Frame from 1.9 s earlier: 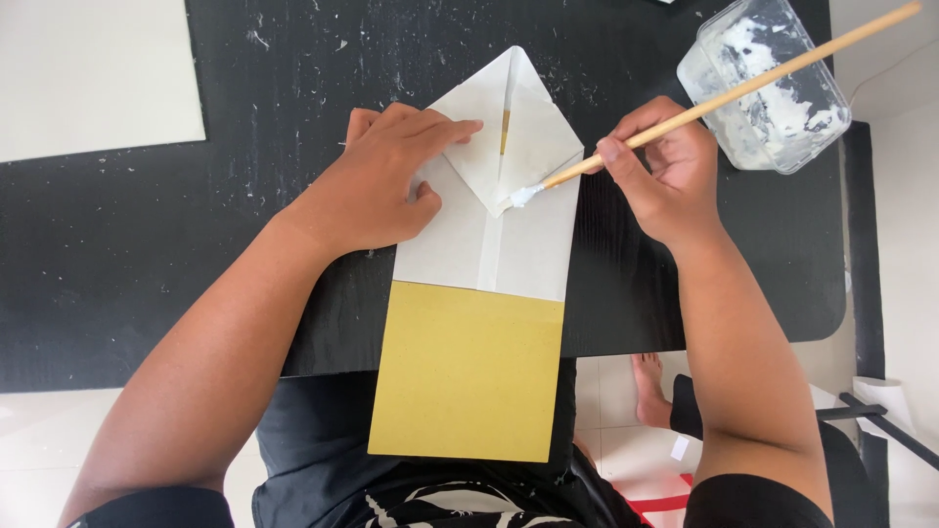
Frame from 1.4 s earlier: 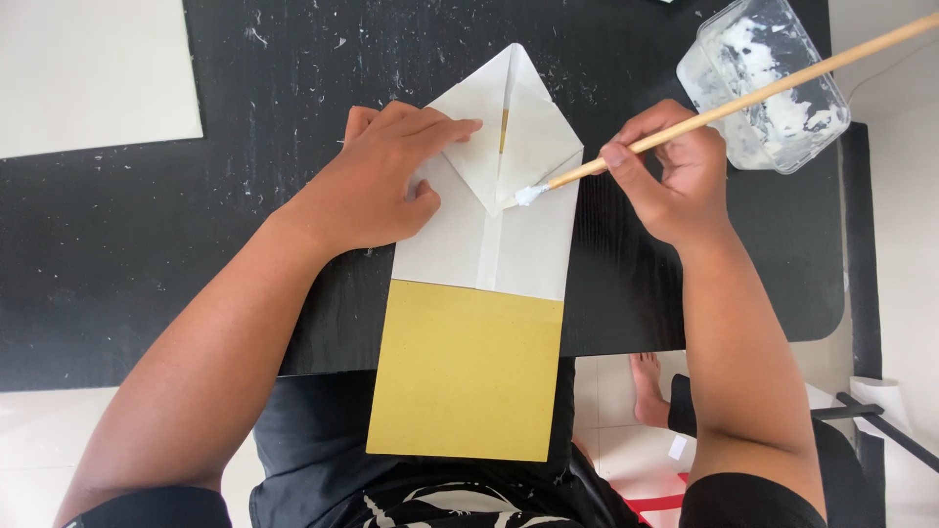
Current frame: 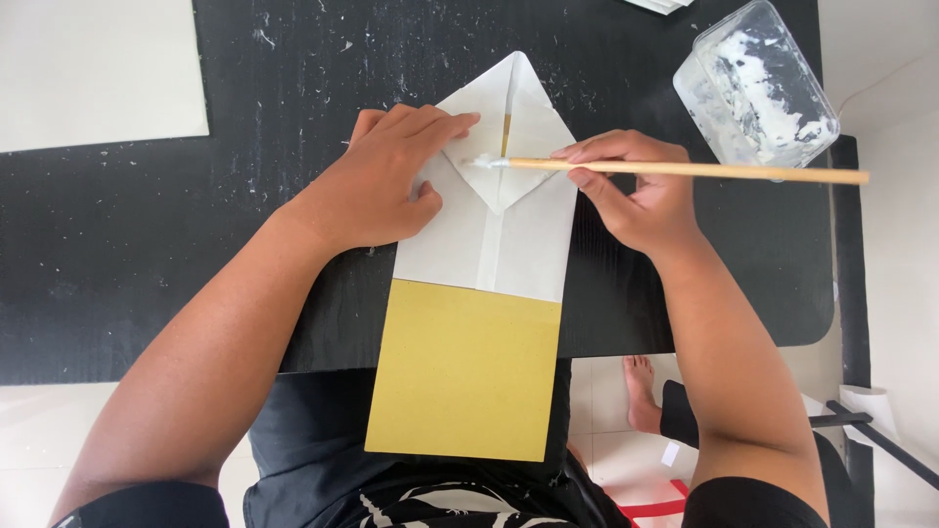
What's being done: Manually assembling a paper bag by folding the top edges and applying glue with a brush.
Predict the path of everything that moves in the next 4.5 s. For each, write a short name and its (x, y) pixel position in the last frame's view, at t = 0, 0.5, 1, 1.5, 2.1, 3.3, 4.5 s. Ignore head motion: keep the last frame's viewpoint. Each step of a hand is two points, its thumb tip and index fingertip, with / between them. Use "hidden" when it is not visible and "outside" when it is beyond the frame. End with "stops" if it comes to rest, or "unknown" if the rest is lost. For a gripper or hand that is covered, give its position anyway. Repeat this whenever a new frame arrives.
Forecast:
wooden glue brush: (672, 169) (707, 170) (726, 123) (733, 126) (772, 110) (901, 127) (880, 125)
left hand: (422, 186)/(474, 124) (425, 185)/(475, 125) (422, 184)/(475, 127) (423, 184)/(475, 126) (433, 184)/(474, 129) (435, 192)/(464, 142) (453, 178)/(478, 145)
right hand: (571, 170)/(575, 161) (592, 189)/(591, 189) (620, 143)/(625, 148) (641, 137)/(645, 144) (740, 95)/(743, 110) (867, 129)/(830, 101) (916, 167)/(921, 152)

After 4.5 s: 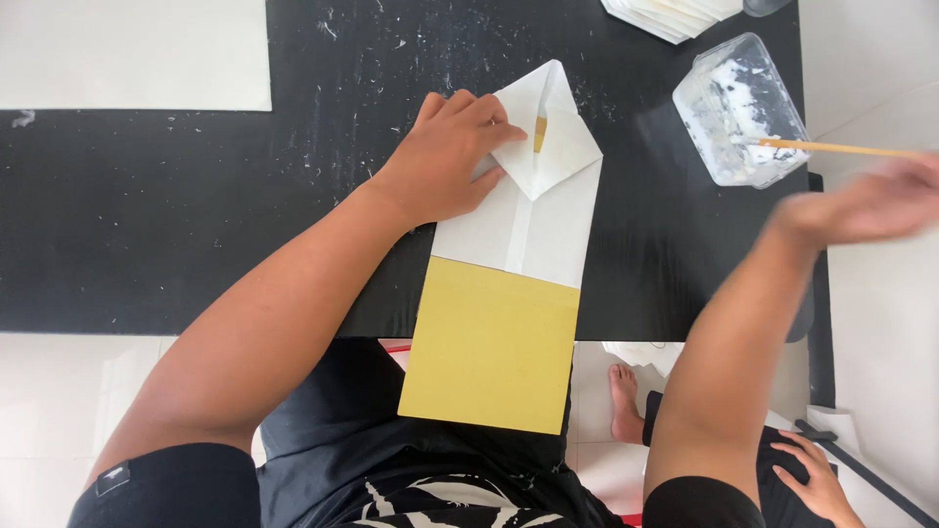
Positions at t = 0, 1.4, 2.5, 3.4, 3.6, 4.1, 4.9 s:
wooden glue brush: (851, 150) (851, 150) (851, 150) (851, 150) (851, 150) (851, 150) (877, 151)
left hand: (497, 167)/(522, 139) (503, 148)/(517, 128) (500, 161)/(498, 161) (501, 151)/(491, 151) (496, 154)/(484, 161) (488, 165)/(498, 152) (524, 200)/(534, 142)
right hand: (896, 174)/(899, 164) (561, 159)/(558, 138) (563, 175)/(566, 134) (544, 183)/(538, 134) (557, 179)/(555, 160) (567, 182)/(571, 180) (855, 133)/(844, 131)

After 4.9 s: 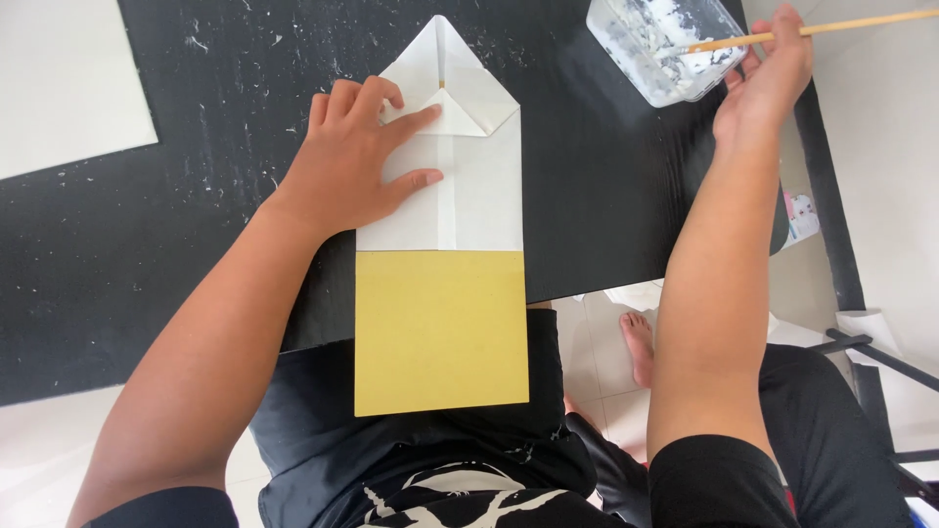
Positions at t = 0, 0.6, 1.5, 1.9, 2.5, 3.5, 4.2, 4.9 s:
wooden glue brush: (814, 29) (805, 8) (799, 19) (816, 22) (797, 22) (769, 25) (814, 31) (794, 32)
left hand: (435, 173)/(430, 110) (404, 162)/(407, 129) (402, 163)/(407, 130) (402, 163)/(407, 130) (401, 163)/(406, 130) (401, 163)/(407, 128) (400, 163)/(408, 129) (401, 158)/(387, 81)
right hand: (786, 16)/(777, 16) (805, 10)/outside (800, 6)/outside (828, 11)/(820, 5) (807, 8)/outside (782, 11)/(771, 1) (837, 15)/(811, 24) (816, 11)/outside

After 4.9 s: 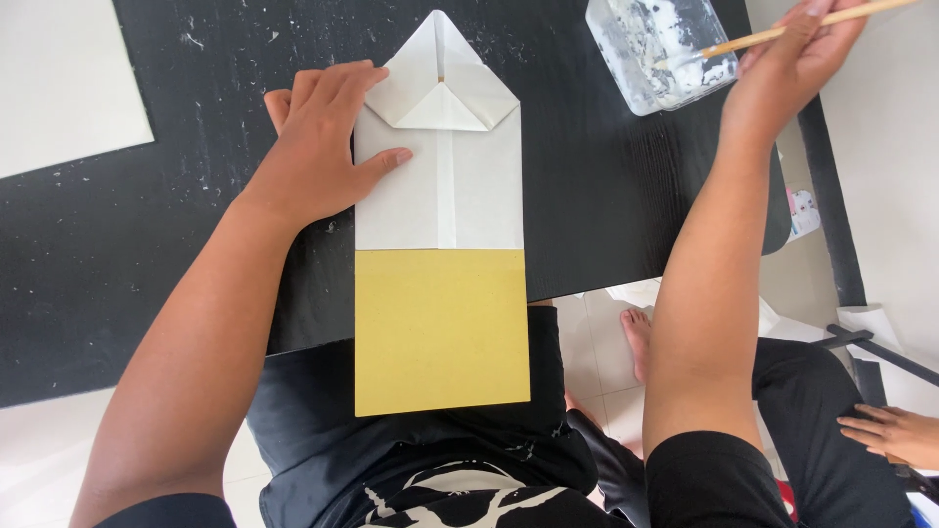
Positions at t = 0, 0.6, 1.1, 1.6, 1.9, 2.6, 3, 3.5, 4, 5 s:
white and yellow paper bag: (440, 227) (443, 258) (458, 237) (457, 225) stops
wooden glue brush: (800, 26) (823, 22) outside outside (509, 1) outside outside (516, 0) (504, 3) (468, 18)
left hand: (401, 156)/(387, 77) (423, 184)/(437, 120) (491, 202)/(487, 112) (494, 205)/(489, 107) (493, 203)/(488, 109) (496, 204)/(479, 97) (501, 194)/(469, 90) (505, 198)/(471, 90) (504, 198)/(471, 92) (506, 188)/(467, 80)
right hand: (822, 5)/outside (837, 0)/(827, 8) outside outside outside outside outside outside outside outside

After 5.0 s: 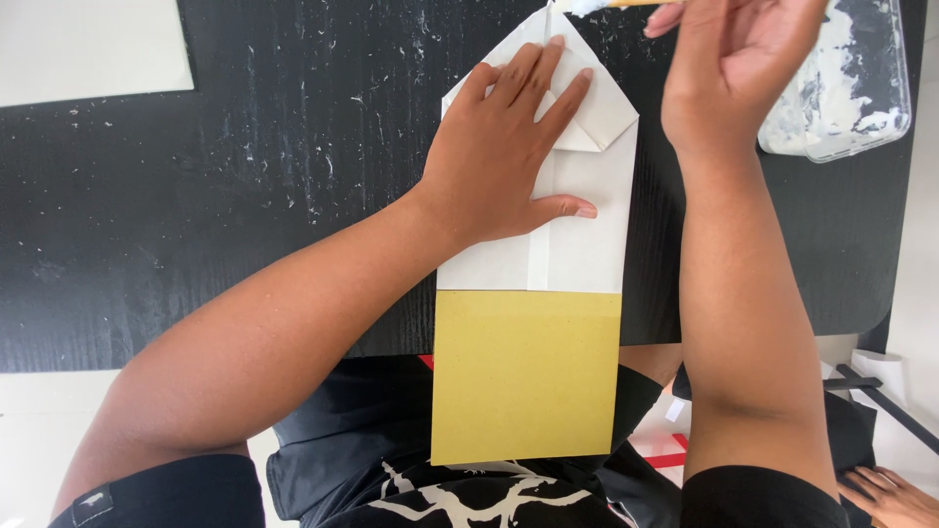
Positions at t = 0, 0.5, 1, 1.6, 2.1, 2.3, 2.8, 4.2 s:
wooden glue brush: (624, 3) (620, 2) (613, 9) (668, 13) (685, 26) (696, 20) outside (660, 4)
left hand: (596, 214)/(584, 73) (596, 213)/(585, 74) (593, 208)/(581, 79) (589, 205)/(582, 79) (587, 203)/(582, 80) (587, 201)/(583, 77) (582, 200)/(579, 87) (589, 205)/(589, 81)
right hand: outside outside outside/(674, 21) outside outside/(714, 9) outside outside outside

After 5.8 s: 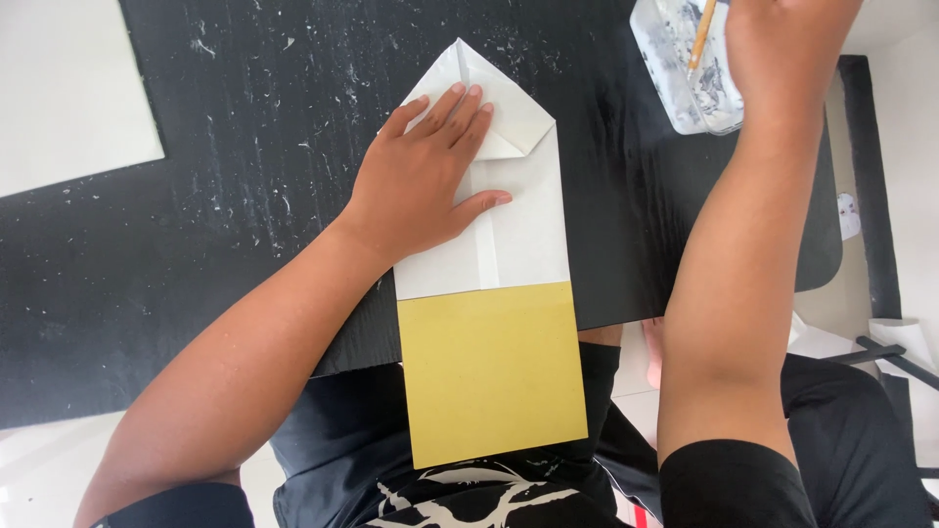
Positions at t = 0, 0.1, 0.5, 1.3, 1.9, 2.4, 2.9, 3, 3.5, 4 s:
white and yellow paper bag: (481, 261) (481, 259) (479, 260) (461, 319) (464, 299) (471, 268) stops
left hand: (506, 197)/(487, 108) (505, 202)/(485, 107) (471, 133)/(419, 36) (459, 187)/(425, 72) (447, 197)/(418, 64) (440, 132)/(409, 26) (460, 189)/(455, 92) (455, 198)/(454, 88) (454, 175)/(451, 92) (460, 167)/(443, 51)

